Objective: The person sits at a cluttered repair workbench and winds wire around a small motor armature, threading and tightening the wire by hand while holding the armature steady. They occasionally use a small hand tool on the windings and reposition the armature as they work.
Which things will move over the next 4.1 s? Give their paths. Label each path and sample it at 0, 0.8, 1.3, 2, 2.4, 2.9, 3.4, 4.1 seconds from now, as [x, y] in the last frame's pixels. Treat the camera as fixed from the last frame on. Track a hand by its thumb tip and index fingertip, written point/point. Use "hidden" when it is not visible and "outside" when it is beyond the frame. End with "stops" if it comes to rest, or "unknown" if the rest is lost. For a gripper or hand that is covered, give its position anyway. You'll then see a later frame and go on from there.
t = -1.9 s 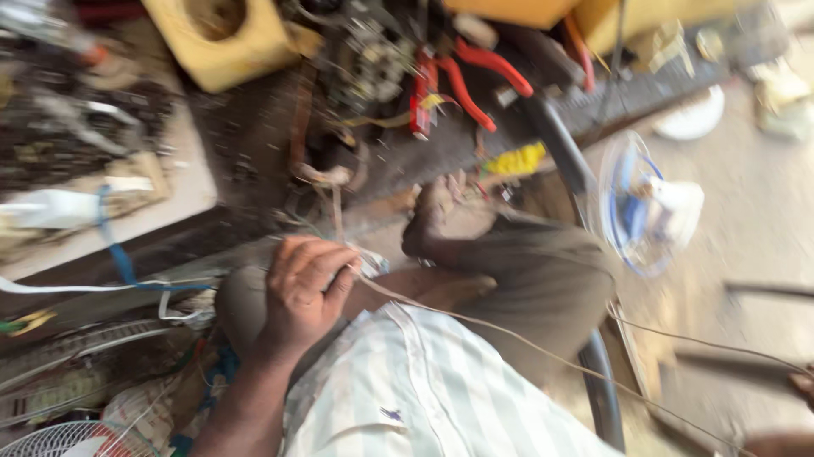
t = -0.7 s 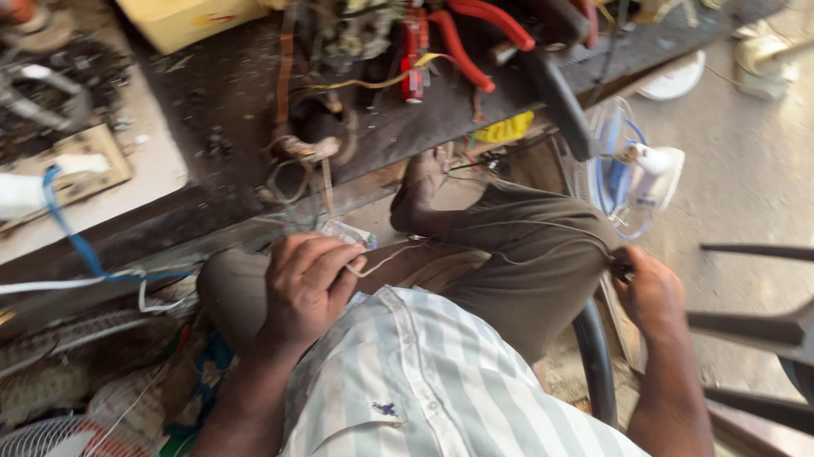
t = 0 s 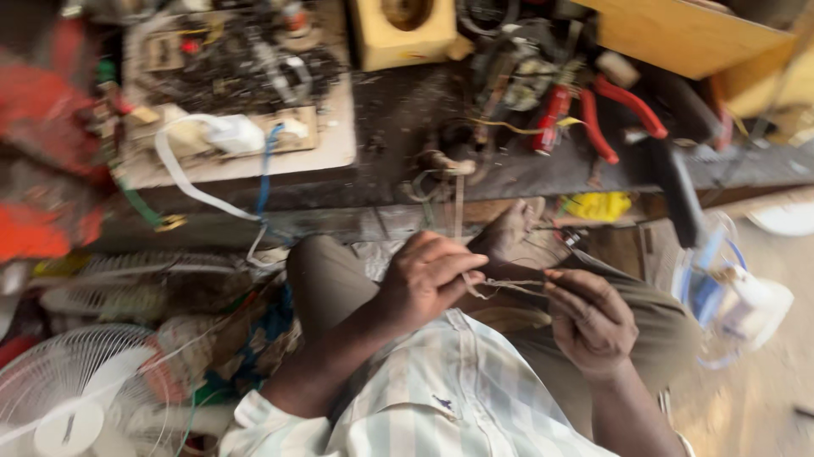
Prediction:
beige binding string: [506, 284] [487, 279] [489, 279] [487, 276] [472, 262] [469, 230] [462, 232] [457, 217]
left hand: [479, 281]/[480, 259] [480, 269]/[480, 253] [477, 264]/[476, 251] [469, 263]/[465, 259] [458, 271]/[455, 257] [454, 272]/[452, 259] [448, 268]/[446, 256] [437, 239]/[435, 223]
right hand: [560, 288]/[554, 282] [507, 286]/[521, 259] [514, 265]/[518, 257] [512, 265]/[518, 251] [519, 206]/[520, 190] [499, 151]/[494, 130] [501, 152]/[496, 130] [479, 165]/[466, 151]

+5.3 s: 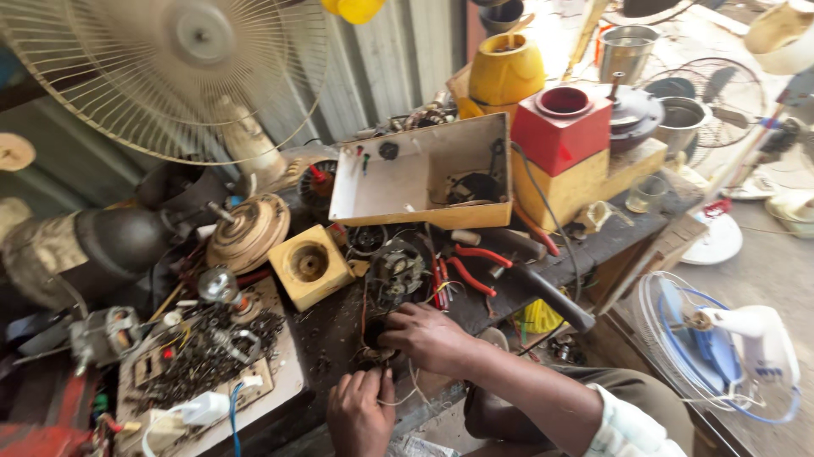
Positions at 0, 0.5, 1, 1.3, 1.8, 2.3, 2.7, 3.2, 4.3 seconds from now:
beige binding string: [410, 387] [405, 372] [397, 401] [399, 403] [398, 403] [394, 398] [393, 397] [404, 386] [413, 378]
small motor armature with lead wires: [375, 348] [375, 348] [375, 348] [375, 348] [375, 348] [375, 348] [375, 348] [389, 338] [389, 336]
left hand: [389, 371]/[382, 376] [388, 374]/[392, 379] [387, 388]/[397, 398] [386, 388]/[396, 399] [374, 392]/[385, 405] [391, 397]/[398, 411] [397, 402]/[400, 406] [404, 394]/[398, 371] [410, 410]/[407, 390]
right hand: [404, 353]/[384, 342] [434, 388]/[424, 374] [406, 402]/[401, 393] [403, 402]/[392, 398] [406, 411]/[394, 401] [407, 402]/[401, 387] [410, 395]/[403, 381] [422, 399]/[422, 374] [558, 405]/[545, 398]

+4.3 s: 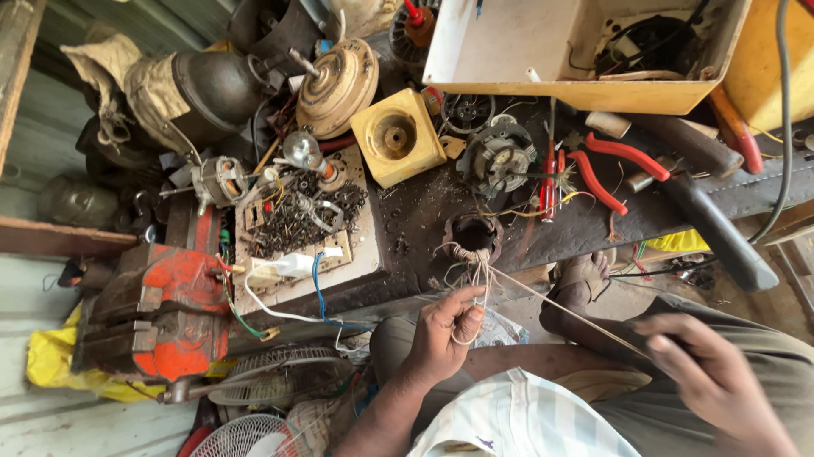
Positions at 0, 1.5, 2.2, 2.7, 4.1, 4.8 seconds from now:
beige binding string: [493, 277] [473, 274] [457, 258] [453, 260] [458, 275] [465, 280]
left hand: [482, 312]/[483, 291] [454, 275]/[468, 257] [428, 306]/[442, 264] [396, 322]/[418, 304] [435, 311]/[439, 313] [435, 318]/[446, 301]
right hand: [662, 345]/[648, 332] [491, 289]/[496, 273] [490, 318]/[495, 305] [501, 282]/[495, 297] [527, 365]/[528, 363] [561, 351]/[595, 343]

